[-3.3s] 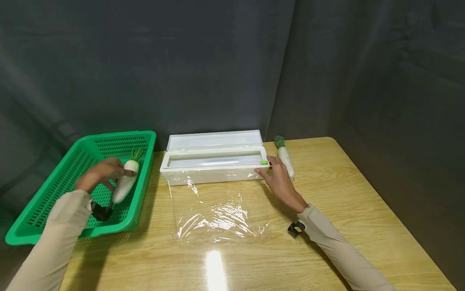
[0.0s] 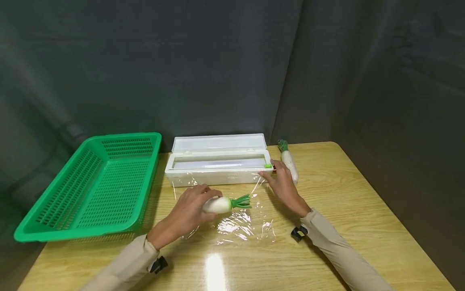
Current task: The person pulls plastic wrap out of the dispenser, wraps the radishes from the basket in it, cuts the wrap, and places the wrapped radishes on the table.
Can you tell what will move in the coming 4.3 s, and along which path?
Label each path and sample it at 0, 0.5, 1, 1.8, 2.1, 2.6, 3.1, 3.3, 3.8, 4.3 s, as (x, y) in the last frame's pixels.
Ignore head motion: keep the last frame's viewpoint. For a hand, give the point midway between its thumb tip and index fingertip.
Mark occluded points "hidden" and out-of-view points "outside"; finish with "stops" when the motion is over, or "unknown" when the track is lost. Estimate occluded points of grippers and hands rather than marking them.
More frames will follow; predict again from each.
white radish with green top: (217, 205) (223, 216) stops
clear plastic wrap sheet: (225, 217) (225, 217) (225, 217) (225, 217) (225, 217) (225, 217) (224, 213) (224, 213) (223, 212) (222, 204)
left hand: (221, 209) (228, 219) (229, 221) (221, 217) (215, 230) (207, 245) (196, 250) (192, 247) (190, 244) (182, 227)
right hand: (267, 167) (268, 167) (267, 167) (268, 167) (270, 166) (256, 201) (271, 249) (273, 249) (276, 237) (273, 223)

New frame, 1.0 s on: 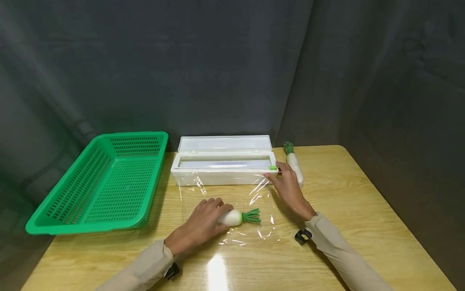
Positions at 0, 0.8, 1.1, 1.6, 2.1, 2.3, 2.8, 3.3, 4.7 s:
clear plastic wrap sheet: (229, 213) (229, 213) (229, 213) (229, 213) (228, 214) (228, 214) (227, 213) (226, 205) (226, 200)
left hand: (233, 221) (225, 217) (218, 229) (210, 245) (200, 249) (195, 246) (193, 243) (187, 226) (193, 201)
right hand: (272, 169) (273, 169) (275, 168) (260, 203) (274, 251) (276, 251) (279, 239) (277, 225) (253, 206)

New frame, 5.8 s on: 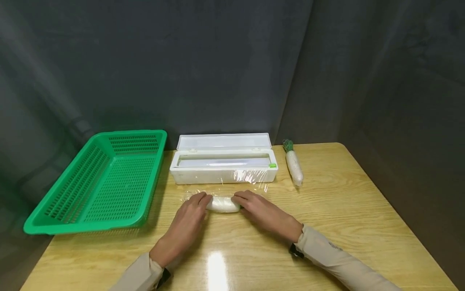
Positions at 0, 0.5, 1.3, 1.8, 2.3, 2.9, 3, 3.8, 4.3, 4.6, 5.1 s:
white radish with green top: (225, 205) (225, 202) (226, 198) (227, 198) (226, 195) (227, 195) stops
left hand: (208, 205) (207, 202) (210, 202) (216, 197) (217, 197) (221, 194) stops
right hand: (239, 206) (241, 204) (244, 201) (243, 199) (233, 197) (234, 197) (234, 197) (230, 193) (230, 192) (234, 190) (271, 164)

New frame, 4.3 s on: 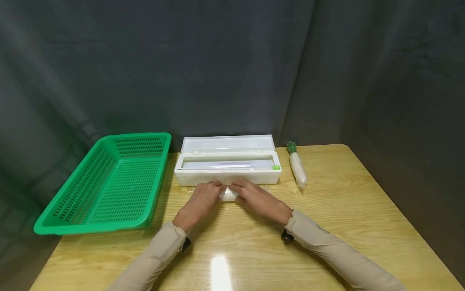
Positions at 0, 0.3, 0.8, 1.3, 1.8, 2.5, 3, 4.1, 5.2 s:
green slide cutter: (276, 167) (276, 167) (276, 167) (276, 167) (276, 167) (276, 167) (277, 167) (271, 167) (243, 168)
left hand: (224, 197) (224, 196) (224, 194) (225, 195) (233, 193) (272, 173) (279, 167) (266, 170) (241, 169)
right hand: (234, 194) (237, 192) (275, 166) (276, 170) (276, 174) (276, 173) (275, 168) (276, 175) (279, 175)

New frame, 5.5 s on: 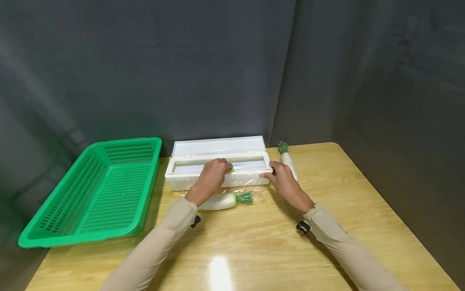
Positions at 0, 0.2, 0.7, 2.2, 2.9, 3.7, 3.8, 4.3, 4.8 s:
green slide cutter: (231, 171) (226, 171) (223, 171) (199, 171) (194, 171) (192, 171) (192, 171) (189, 171) (184, 172)
left hand: (232, 172) (228, 173) (224, 172) (199, 173) (194, 172) (191, 172) (191, 171) (187, 171) (192, 172)

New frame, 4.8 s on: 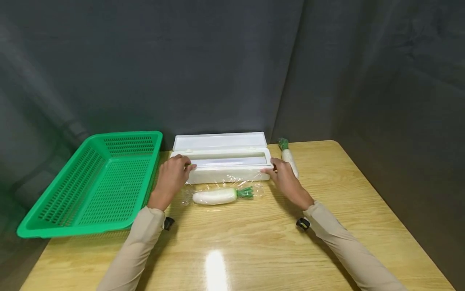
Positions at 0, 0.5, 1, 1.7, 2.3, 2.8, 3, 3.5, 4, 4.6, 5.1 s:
white radish with green top: (222, 196) (222, 196) (222, 196) (222, 196) (223, 197) (223, 197) (223, 194) (222, 193) (227, 199) (229, 205) (229, 208)
clear plastic wrap sheet: (222, 192) (222, 192) (222, 192) (222, 192) (223, 193) (224, 193) (223, 191) (223, 191) (227, 195) (229, 201) (229, 203)
green slide cutter: (185, 167) hidden hidden hidden (171, 167) stops
left hand: (193, 167) (185, 166) (180, 166) (174, 165) (220, 194) (217, 200) (215, 196) (214, 195) (222, 203) (223, 209) (224, 208)
right hand: (270, 172) (269, 173) (269, 172) (269, 170) (269, 167) (269, 165) (269, 165) (262, 170) (238, 200) (240, 209) (241, 213)

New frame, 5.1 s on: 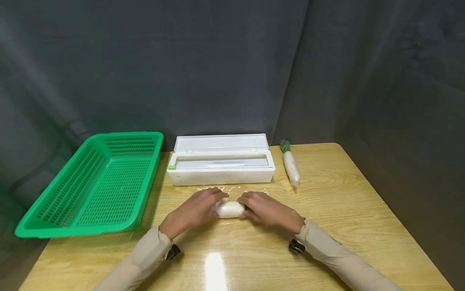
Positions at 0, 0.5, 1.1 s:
right hand: (242, 215) (242, 210) (247, 206)

